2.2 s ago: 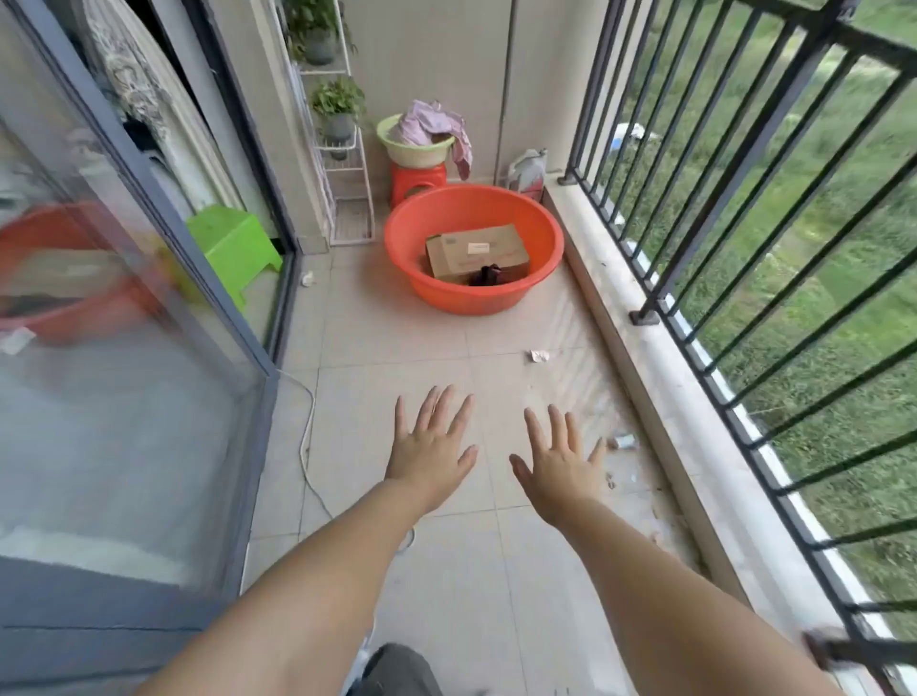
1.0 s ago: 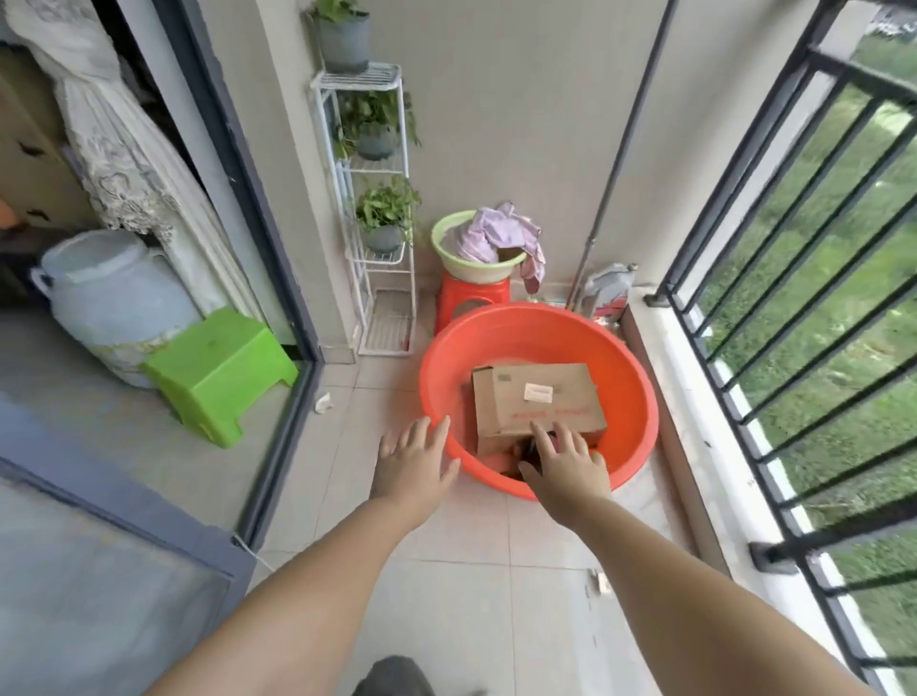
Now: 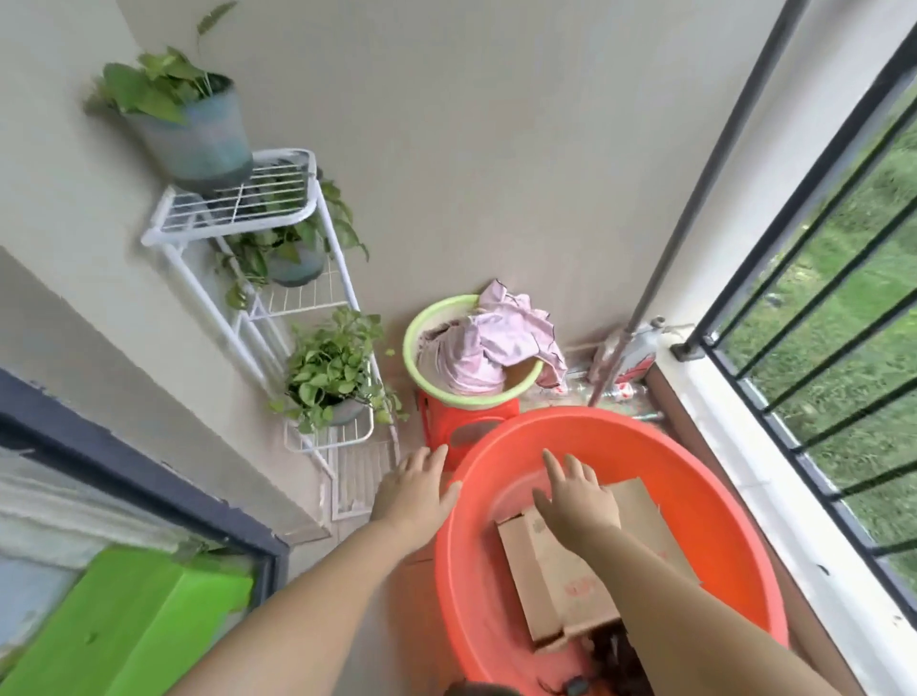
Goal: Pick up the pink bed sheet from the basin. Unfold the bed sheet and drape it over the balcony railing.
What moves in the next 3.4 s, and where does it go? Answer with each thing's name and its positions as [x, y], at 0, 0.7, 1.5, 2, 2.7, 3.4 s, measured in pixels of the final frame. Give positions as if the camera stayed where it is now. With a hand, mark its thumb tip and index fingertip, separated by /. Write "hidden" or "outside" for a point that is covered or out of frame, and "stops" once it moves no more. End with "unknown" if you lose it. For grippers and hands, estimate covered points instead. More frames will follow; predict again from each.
pink floral bed sheet: [491, 342] [491, 342] [488, 341] [502, 298] [727, 248] outside
left hand: [457, 475]/[443, 438] [446, 337]/[442, 348] [458, 332]/[435, 320] [463, 286]/[471, 286] [649, 150]/[643, 176] outside
right hand: [533, 482]/[543, 442] [475, 344]/[496, 343] [478, 355]/[477, 356] [523, 287]/[520, 284] [903, 155]/[865, 180] outside

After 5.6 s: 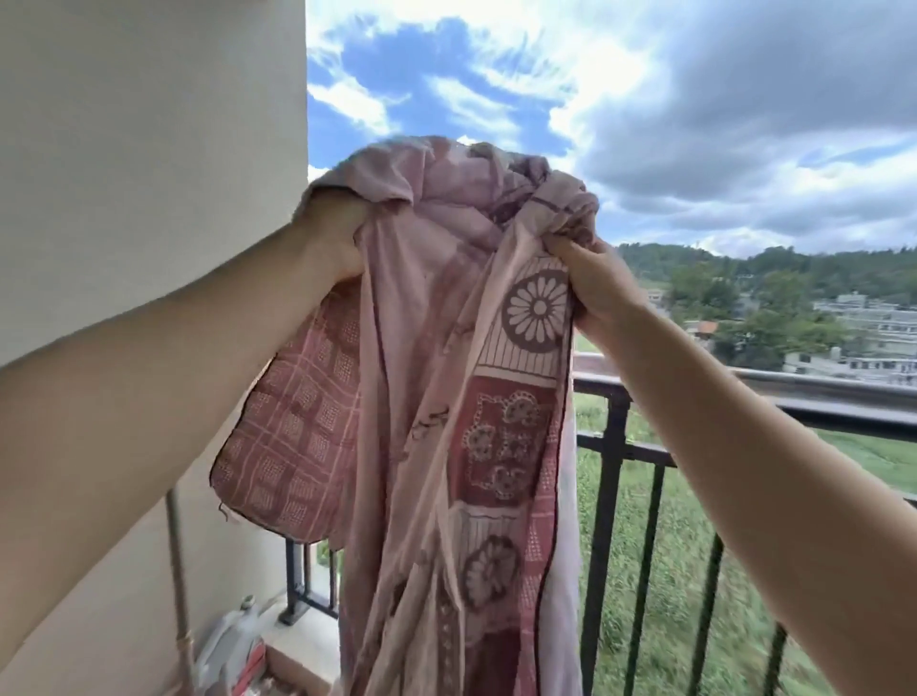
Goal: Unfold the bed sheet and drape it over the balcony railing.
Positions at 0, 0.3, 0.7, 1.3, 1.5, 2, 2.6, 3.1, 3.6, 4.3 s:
pink floral bed sheet: [444, 416] [555, 301] [627, 427] [625, 487] [611, 505] [609, 467] [636, 491] [638, 516] [647, 496] [458, 452]
left hand: [402, 201]/[409, 188] [507, 96]/[512, 82] [568, 300]/[577, 297] [590, 457]/[587, 446] [554, 421]/[563, 426] [542, 261]/[549, 266] [484, 330]/[450, 333] [601, 500]/[548, 466] [537, 415]/[539, 432] [323, 278]/[319, 294]
right hand: [534, 237]/[531, 237] [684, 107]/[687, 91] [672, 316]/[677, 330] [719, 426]/[753, 381] [704, 452]/[717, 454] [748, 275]/[729, 284] [861, 349]/[886, 365] [571, 359]/[585, 388] [603, 365]/[582, 351] [409, 275]/[413, 291]

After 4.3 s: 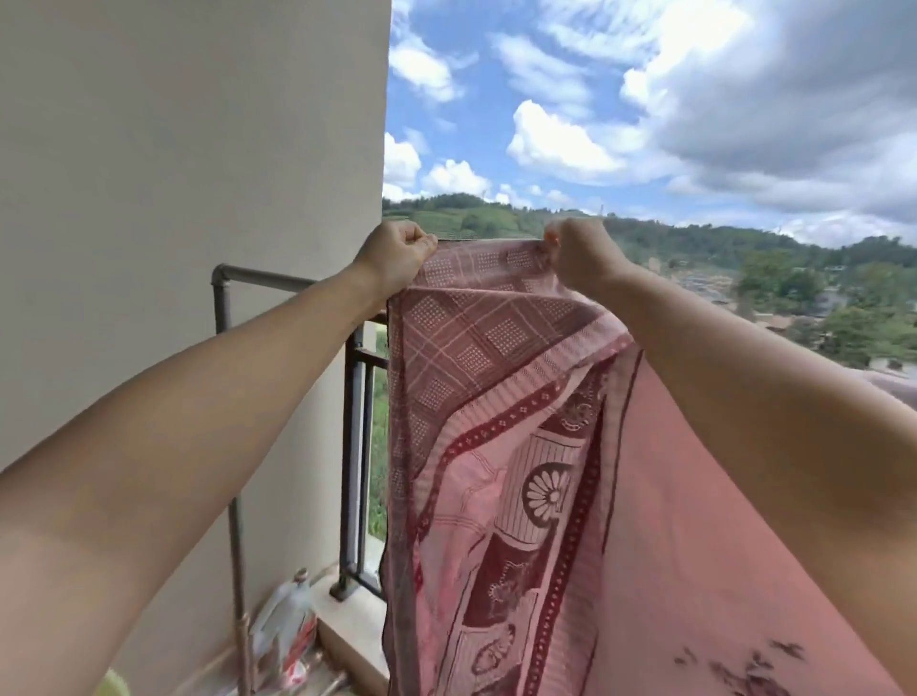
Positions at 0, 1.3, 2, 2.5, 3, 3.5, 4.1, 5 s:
pink floral bed sheet: [616, 502] [365, 404] [274, 417] [290, 428] [289, 432] [263, 411] [262, 436] [302, 422]
left hand: [435, 233]/[431, 256] [243, 220]/[251, 235] [225, 276]/[236, 278] [248, 336]/[243, 329] [252, 329]/[266, 335] [245, 363]/[256, 370] [268, 336]/[249, 351] [225, 493]/[212, 504]
right hand: [550, 237]/[554, 260] [339, 239]/[357, 260] [271, 280]/[306, 279] [265, 201]/[300, 212] [324, 269]/[343, 280] [214, 350]/[247, 363] [273, 375]/[273, 382] [245, 364]/[257, 372]

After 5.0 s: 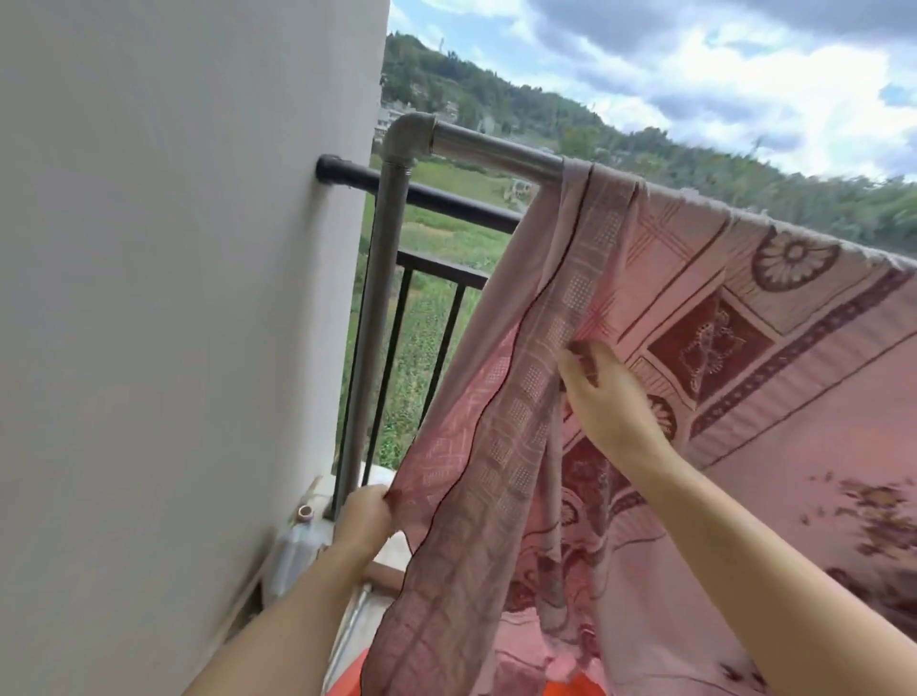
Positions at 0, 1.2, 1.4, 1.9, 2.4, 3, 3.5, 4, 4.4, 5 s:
pink floral bed sheet: [688, 438] [713, 433] [700, 424] [763, 459] [868, 486] outside outside outside outside outside
left hand: [393, 503]/[397, 526] [553, 203]/[549, 230] outside/[444, 16] [649, 228]/[601, 212] [776, 291]/[769, 249] outside outside outside outside outside
right hand: [557, 347]/[556, 354] [611, 195]/[580, 167] [618, 192]/[608, 174] [734, 196]/[715, 181] outside outside outside outside outside outside

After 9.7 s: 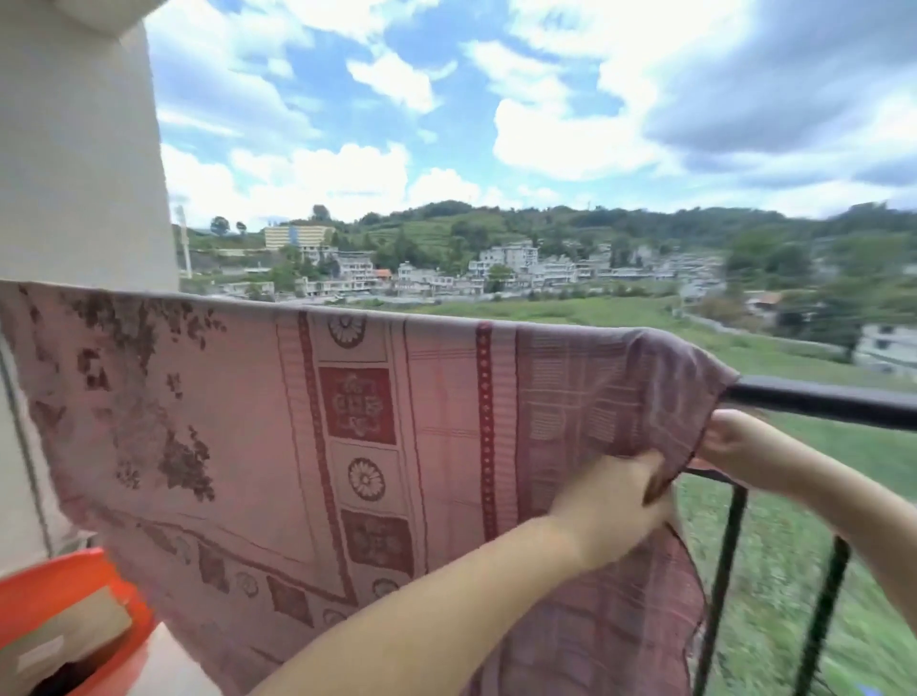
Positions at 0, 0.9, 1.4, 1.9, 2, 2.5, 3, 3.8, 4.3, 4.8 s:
pink floral bed sheet: [287, 452] [398, 436] [398, 436] [398, 436] [398, 436] [398, 436] [72, 335] [6, 331] [50, 352] [32, 346]
left hand: [652, 486]/[633, 482] [173, 400]/[187, 372] outside outside outside outside [36, 316]/[42, 318] [37, 305]/[49, 308] [55, 313]/[64, 322] [68, 351]/[65, 357]
right hand: [646, 492]/[656, 491] [314, 344]/[322, 309] [95, 382]/[99, 364] [39, 331]/[40, 320] [35, 333]/[38, 322] [24, 323]/[31, 314] [4, 315]/[8, 308] [13, 306]/[5, 317] unknown

